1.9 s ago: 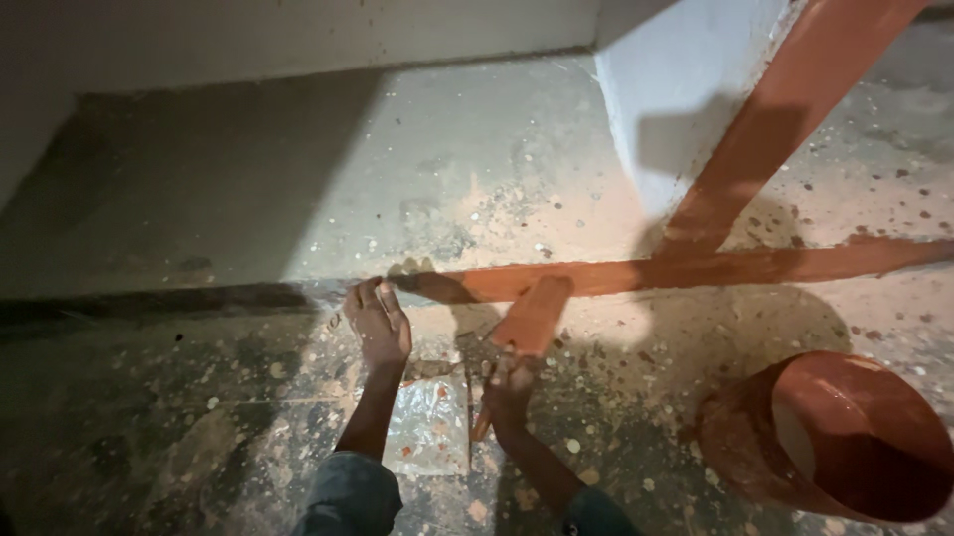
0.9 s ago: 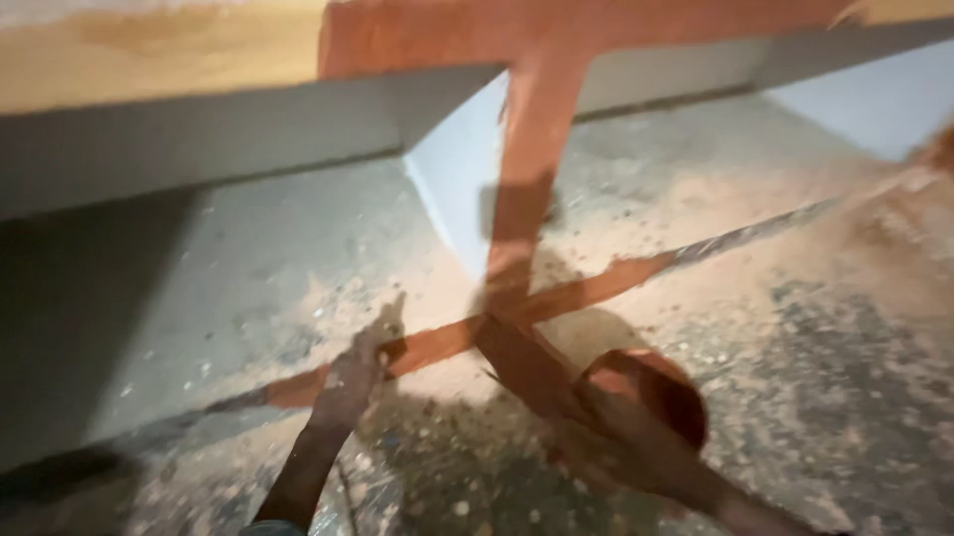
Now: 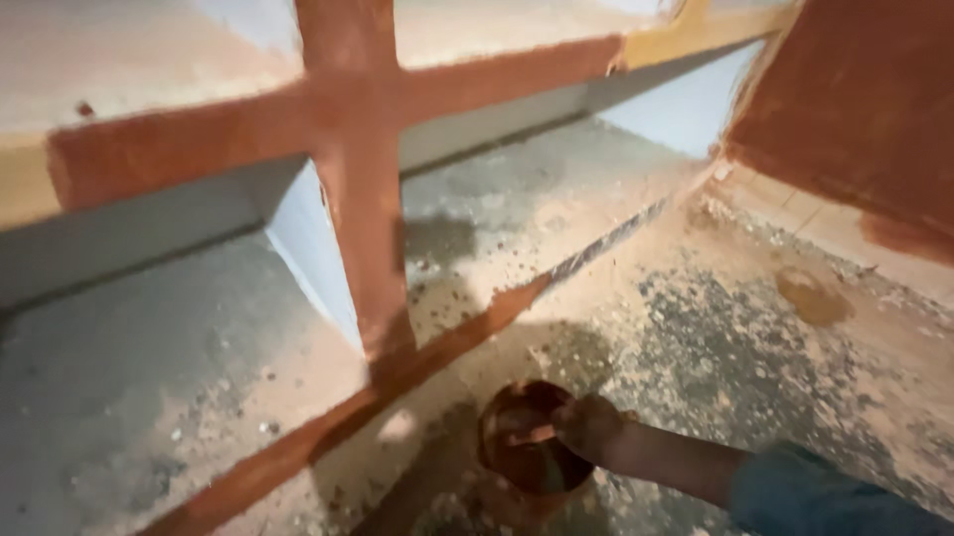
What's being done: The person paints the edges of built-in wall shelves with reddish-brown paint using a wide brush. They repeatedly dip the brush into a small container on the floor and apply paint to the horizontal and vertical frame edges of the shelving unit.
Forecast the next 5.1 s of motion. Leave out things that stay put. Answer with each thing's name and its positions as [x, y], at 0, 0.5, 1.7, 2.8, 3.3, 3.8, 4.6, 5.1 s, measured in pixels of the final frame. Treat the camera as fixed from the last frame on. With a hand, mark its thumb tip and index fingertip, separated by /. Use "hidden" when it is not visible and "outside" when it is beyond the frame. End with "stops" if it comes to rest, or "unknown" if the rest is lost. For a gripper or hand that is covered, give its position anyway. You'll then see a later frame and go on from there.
wide paintbrush coated in reddish-brown paint: [540, 433] [557, 447] [625, 417] [206, 157] [152, 180] [127, 240] [107, 335] [148, 194]
left hand: [495, 457]/[491, 416] [492, 468]/[485, 412] [438, 444]/[438, 399] [14, 290]/outside outside [6, 315]/outside outside outside
right hand: [570, 443]/[566, 440] [598, 446]/[581, 429] [680, 433]/[663, 411] [193, 212]/[195, 235] [142, 217]/[181, 220] [117, 282]/[171, 269] [116, 371]/[166, 369] [160, 248]/[201, 268]

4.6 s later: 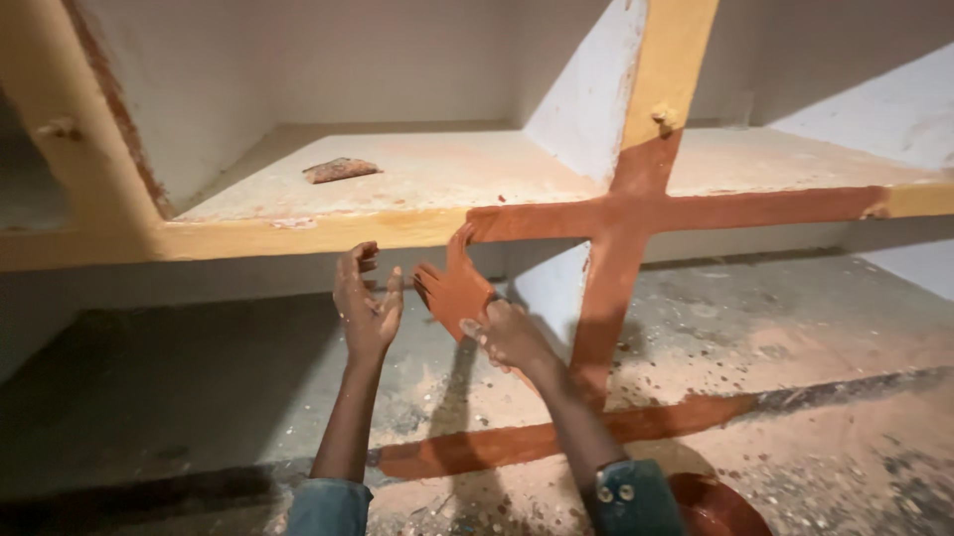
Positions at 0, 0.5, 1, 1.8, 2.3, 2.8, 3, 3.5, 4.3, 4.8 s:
wide paintbrush coated in reddish-brown paint: [467, 305] [517, 237] [493, 273] [497, 273] [521, 221] [484, 275] [488, 296] [492, 246] [468, 279] [469, 299]
left hand: [395, 270]/[371, 245] [368, 274]/[367, 233] [391, 294]/[391, 257] [407, 299]/[400, 255] [404, 300]/[396, 260] [402, 301]/[390, 255] [404, 301]/[392, 257] stops
right hand: [466, 326]/[482, 335] [512, 266]/[524, 283] [490, 295]/[504, 303] [514, 308]/[512, 304] [527, 276]/[514, 244] [499, 319]/[499, 312] [508, 331]/[508, 327] [498, 282]/[502, 275] [463, 295]/[478, 317] [488, 325]/[486, 326]

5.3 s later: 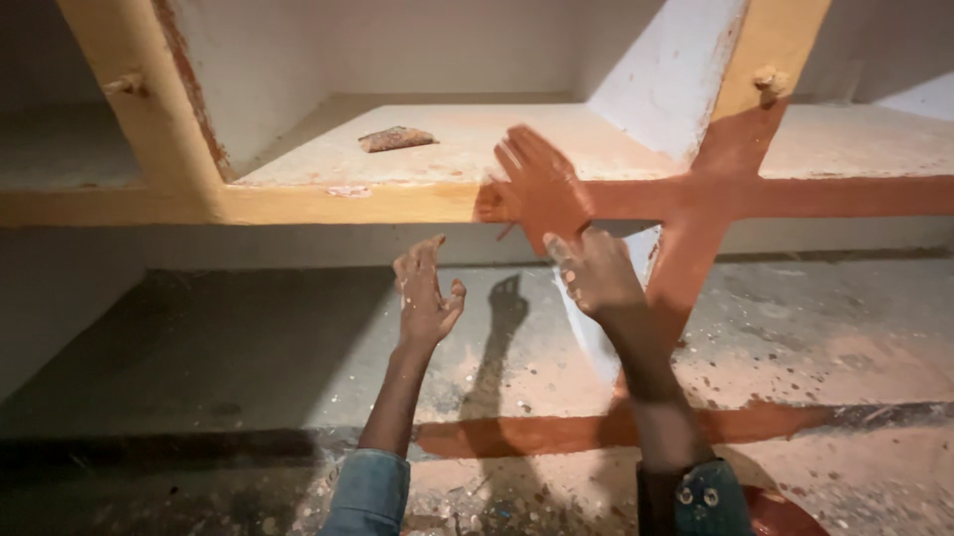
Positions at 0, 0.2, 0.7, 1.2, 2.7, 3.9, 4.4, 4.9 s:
wide paintbrush coated in reddish-brown paint: [555, 216] [558, 203] [517, 270] [544, 239] [524, 236] [530, 225] [513, 250] [497, 265]
left hand: [451, 287]/[440, 239] [451, 287]/[442, 240] [454, 290]/[447, 244] [450, 290]/[446, 244] [439, 284]/[427, 237] stops
right hand: [556, 252]/[555, 235] [550, 237]/[564, 257] [531, 306]/[535, 309] [561, 281]/[552, 269] [528, 259]/[539, 279] [536, 263]/[531, 250] [511, 262]/[527, 293] [509, 292]/[509, 289]

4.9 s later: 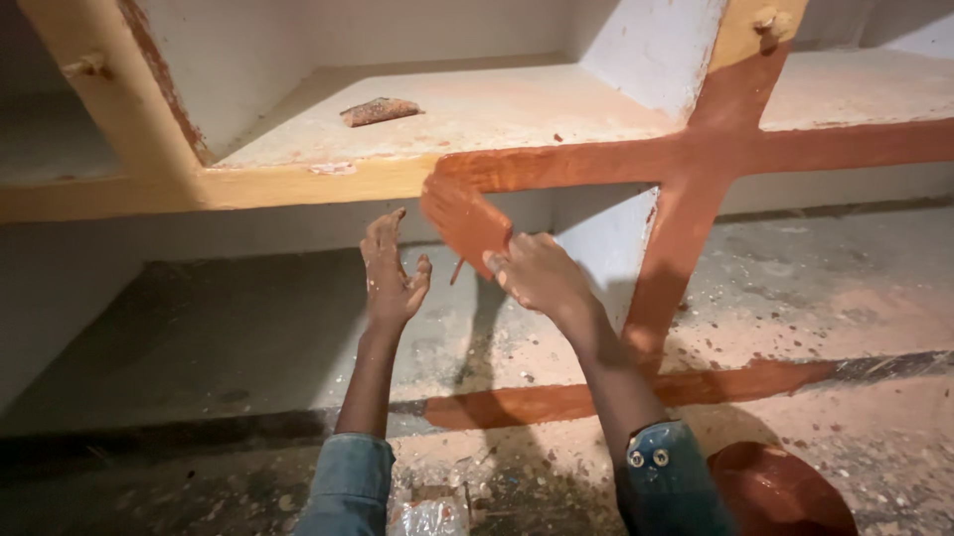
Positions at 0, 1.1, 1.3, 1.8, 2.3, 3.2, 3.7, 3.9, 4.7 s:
wide paintbrush coated in reddish-brown paint: [481, 238] [512, 189] [490, 229] [430, 182] [487, 194] [488, 197] [466, 222] [444, 252] [475, 193]
left hand: [419, 261]/[403, 212] [433, 283]/[393, 200] [424, 264]/[373, 199] [406, 262]/[358, 210] [397, 258]/[369, 190] [398, 271]/[366, 202] [395, 278]/[364, 202] [392, 278]/[364, 201] [385, 276]/[363, 199]
right hand: [495, 264]/[495, 262] [510, 211]/[522, 242] [507, 265]/[512, 259] [450, 209]/[466, 212] [485, 232]/[490, 223] [482, 222]/[493, 258] [458, 240]/[470, 267] [447, 269]/[459, 287] [467, 213]/[472, 250]

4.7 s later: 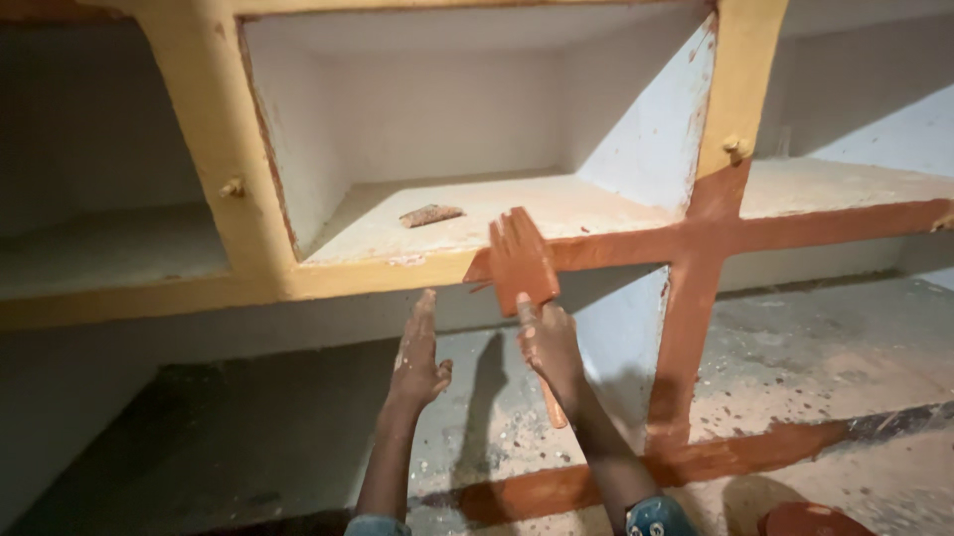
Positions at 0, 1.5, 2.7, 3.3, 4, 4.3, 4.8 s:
wide paintbrush coated in reddish-brown paint: [526, 283] [494, 344] [502, 314] [502, 351] [630, 301] [732, 305] [542, 311]
left hand: [444, 362]/[428, 293] [437, 372]/[416, 302] [443, 355]/[409, 291] [449, 357]/[413, 293] [465, 359]/[437, 298] [474, 359]/[451, 299] [406, 358]/[390, 304]
right hand: [522, 300]/[525, 332] [501, 371]/[499, 363] [498, 330]/[507, 332] [512, 373]/[513, 364] [627, 325]/[623, 312] [717, 322]/[708, 334] [537, 346]/[544, 336]

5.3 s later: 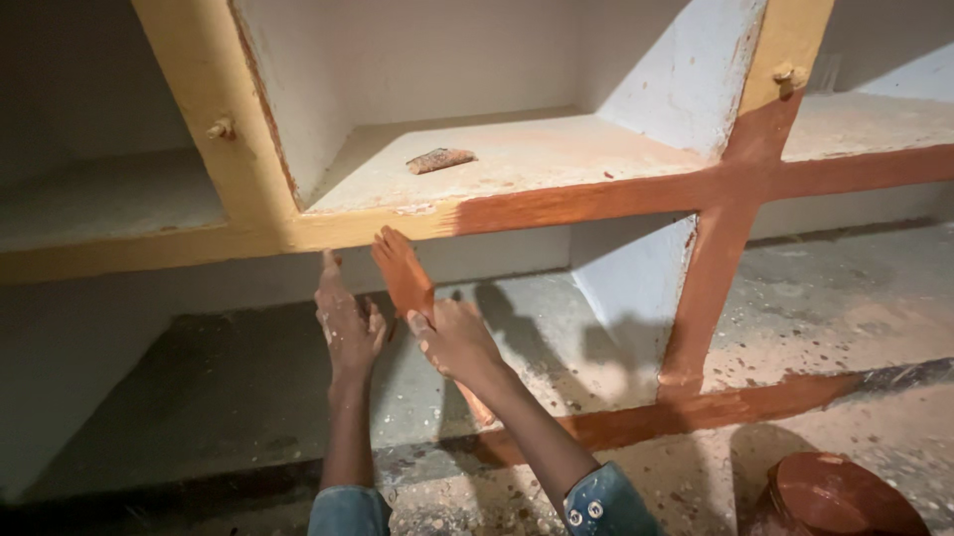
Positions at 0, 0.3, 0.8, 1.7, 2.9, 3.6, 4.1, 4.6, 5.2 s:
wide paintbrush coated in reddish-brown paint: [413, 293] [477, 262] [532, 231] [473, 316] [480, 254] [480, 311] [498, 239] [462, 294] [458, 249]
left hand: [367, 309]/[328, 263] [384, 304]/[343, 248] [407, 305]/[377, 254] [419, 316]/[384, 262] [411, 330]/[381, 273] [405, 327]/[377, 269] [383, 334]/[356, 269] [363, 340]/[347, 258] [385, 316]/[364, 250]
right hand: [410, 310]/[428, 336] [484, 279]/[487, 305] [526, 284]/[524, 258] [487, 348]/[482, 333] [469, 275]/[479, 289] [484, 346]/[494, 336] [501, 284]/[501, 272] [473, 338]/[475, 322] [465, 306]/[465, 278]

